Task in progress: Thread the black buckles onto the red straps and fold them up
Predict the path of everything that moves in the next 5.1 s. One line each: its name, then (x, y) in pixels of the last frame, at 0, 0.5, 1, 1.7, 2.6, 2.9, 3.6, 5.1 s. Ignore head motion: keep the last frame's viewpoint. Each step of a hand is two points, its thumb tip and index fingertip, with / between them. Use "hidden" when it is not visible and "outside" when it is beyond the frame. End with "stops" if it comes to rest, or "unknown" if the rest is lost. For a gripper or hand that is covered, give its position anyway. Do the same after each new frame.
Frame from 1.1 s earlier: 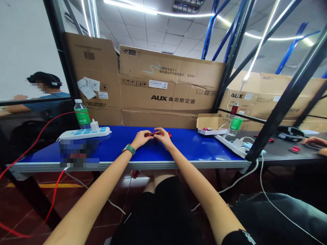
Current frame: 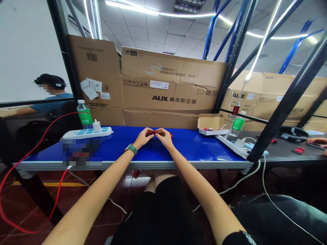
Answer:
red strap with black buckle: (153, 133) (153, 133) (154, 133) (153, 135) (152, 139) (153, 136) (149, 140) (153, 136)
left hand: (155, 136)/(153, 132) (154, 135)/(154, 131) (154, 136)/(154, 133) (156, 138)/(154, 134) (152, 137)/(153, 137) (150, 133)/(151, 134) (144, 139)/(146, 137) (147, 135)/(147, 130)
right hand: (156, 134)/(155, 132) (156, 132)/(155, 133) (155, 134)/(154, 134) (155, 135)/(156, 133) (153, 136)/(155, 134) (155, 135)/(157, 133) (154, 143)/(152, 141) (171, 133)/(174, 127)

